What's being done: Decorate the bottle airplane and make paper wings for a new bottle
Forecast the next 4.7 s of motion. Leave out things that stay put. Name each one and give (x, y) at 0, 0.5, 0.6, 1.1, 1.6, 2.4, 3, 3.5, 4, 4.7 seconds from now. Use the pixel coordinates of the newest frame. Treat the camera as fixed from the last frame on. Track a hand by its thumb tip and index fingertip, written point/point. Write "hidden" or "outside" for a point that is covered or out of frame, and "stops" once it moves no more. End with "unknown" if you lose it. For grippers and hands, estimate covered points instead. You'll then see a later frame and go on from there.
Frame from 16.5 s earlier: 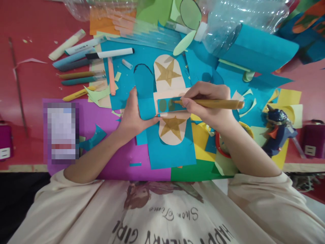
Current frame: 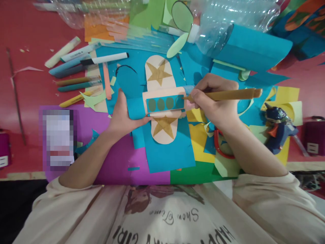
ochre marker pen: (222, 96) (223, 96) (222, 97) (217, 100) (216, 101) (214, 101) (216, 101) stops
right hand: (189, 91)/(200, 102) (191, 96)/(202, 107) (190, 96)/(202, 107) (185, 98)/(199, 109) (179, 96)/(193, 107) (180, 95)/(191, 104) (182, 102)/(194, 109) (183, 102)/(197, 109) (182, 98)/(191, 106) (182, 92)/(194, 104)

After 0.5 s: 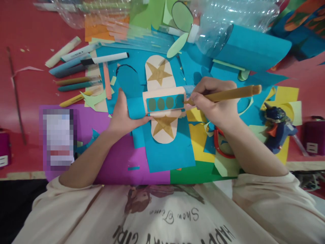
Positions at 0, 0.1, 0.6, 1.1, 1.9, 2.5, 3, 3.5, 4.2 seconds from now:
ochre marker pen: (222, 96) (222, 96) (217, 99) (216, 100) (214, 100) (216, 100) stops
right hand: (191, 95)/(202, 107) (190, 96)/(202, 106) (185, 98)/(199, 109) (179, 95)/(192, 107) (180, 95)/(191, 103) (182, 102)/(194, 109) (183, 102)/(197, 109) (182, 98)/(191, 106) (182, 92)/(194, 103)

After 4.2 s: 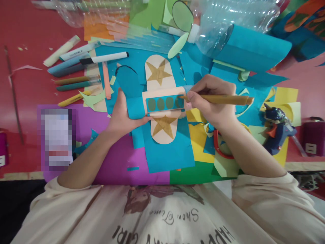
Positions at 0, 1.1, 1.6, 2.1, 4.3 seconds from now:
right hand: (182, 92)/(194, 104) (182, 100)/(196, 108) (181, 98)/(192, 106) (184, 91)/(195, 102) (188, 94)/(197, 104)

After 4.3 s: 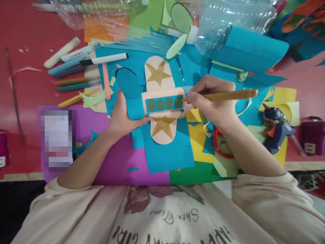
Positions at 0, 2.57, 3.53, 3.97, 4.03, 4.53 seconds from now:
ochre marker pen: (219, 96) (192, 96) (179, 104) (186, 99) (188, 98) (196, 95)
right hand: (187, 94)/(196, 104) (154, 91)/(171, 102) (151, 103)/(165, 110) (159, 97)/(172, 106) (160, 96)/(174, 105) (163, 92)/(180, 102)

